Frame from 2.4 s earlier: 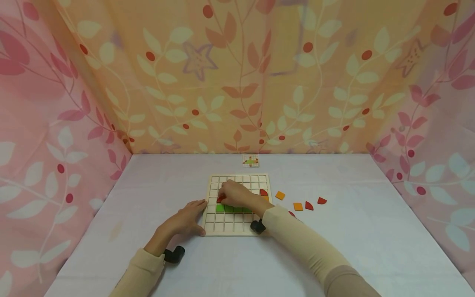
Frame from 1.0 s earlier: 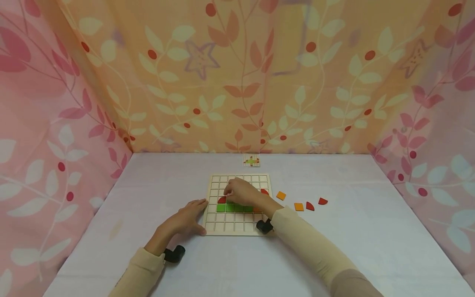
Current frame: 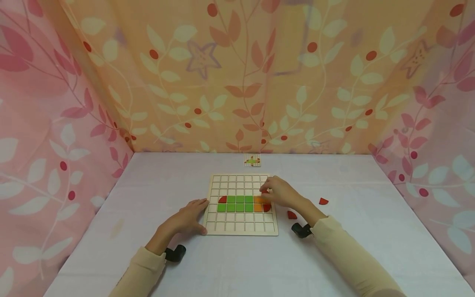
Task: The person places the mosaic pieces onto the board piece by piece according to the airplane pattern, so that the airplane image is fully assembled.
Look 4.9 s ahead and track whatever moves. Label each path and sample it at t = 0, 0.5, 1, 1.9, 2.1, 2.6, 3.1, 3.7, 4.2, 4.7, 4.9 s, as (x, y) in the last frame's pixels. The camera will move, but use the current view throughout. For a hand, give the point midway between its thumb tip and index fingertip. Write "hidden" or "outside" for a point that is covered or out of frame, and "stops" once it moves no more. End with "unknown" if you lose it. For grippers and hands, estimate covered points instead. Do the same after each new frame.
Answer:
red quarter-circle mosaic piece: (292, 215) (292, 215) (291, 213) (290, 213) (290, 213) (290, 213) (290, 213) (290, 213) (282, 209) (266, 200) (258, 198)
right hand: (260, 196) (277, 205) (288, 218) (287, 219) (288, 219) (287, 218) (287, 218) (287, 218) (281, 213) (264, 205) (256, 203)

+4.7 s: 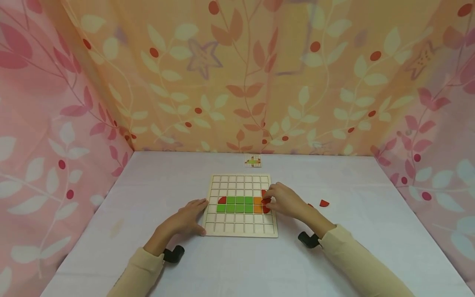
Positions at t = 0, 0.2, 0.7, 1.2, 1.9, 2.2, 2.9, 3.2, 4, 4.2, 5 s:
red quarter-circle mosaic piece: (266, 201) (258, 200) (240, 196) (225, 198) (214, 206) stops
right hand: (264, 206) (255, 204) (238, 200) (221, 203) (211, 210) (210, 210) (210, 211) (210, 211) (240, 200) (251, 197) (278, 198)

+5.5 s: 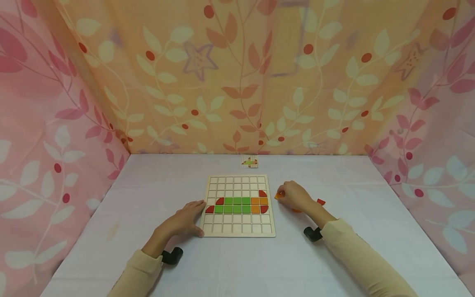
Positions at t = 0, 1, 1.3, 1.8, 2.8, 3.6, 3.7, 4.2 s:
orange square mosaic piece: (279, 196) (279, 196) (279, 196) (276, 193) (249, 189) (238, 192) stops
right hand: (277, 199) (278, 198) (278, 198) (274, 195) (246, 192) (235, 194) stops

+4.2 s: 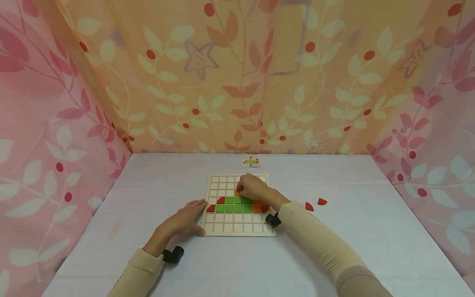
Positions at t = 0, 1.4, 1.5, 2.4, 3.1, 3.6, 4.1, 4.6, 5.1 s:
red quarter-circle mosaic piece: (310, 206) (310, 206) (310, 206) (309, 204) (309, 202) (308, 202) (308, 200) (298, 191) (288, 185)
right hand: (237, 194) (284, 194) (288, 195) (307, 208) (306, 208) (309, 207) (308, 204) (298, 194) (287, 189)

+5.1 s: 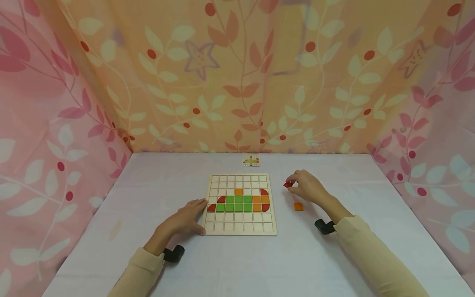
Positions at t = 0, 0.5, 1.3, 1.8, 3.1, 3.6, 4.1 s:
red quarter-circle mosaic piece: (288, 185) (276, 179) (253, 179) (244, 181) (239, 185) stops
right hand: (287, 188) (274, 183) (252, 181) (241, 184) (236, 186) (246, 187) (261, 189)

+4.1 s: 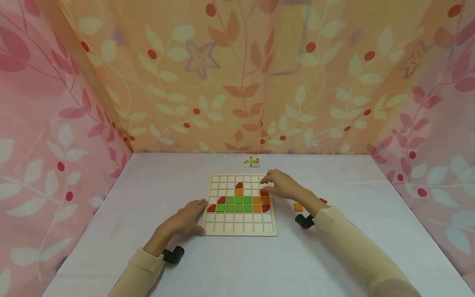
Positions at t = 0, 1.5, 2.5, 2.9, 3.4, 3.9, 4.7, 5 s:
orange square mosaic piece: (298, 207) (299, 207) (298, 207) (298, 206) (295, 207) (272, 206) (241, 215) (239, 216)
right hand: (261, 189) (298, 210) (298, 210) (298, 210) (294, 210) (269, 209) (237, 217) (237, 218)

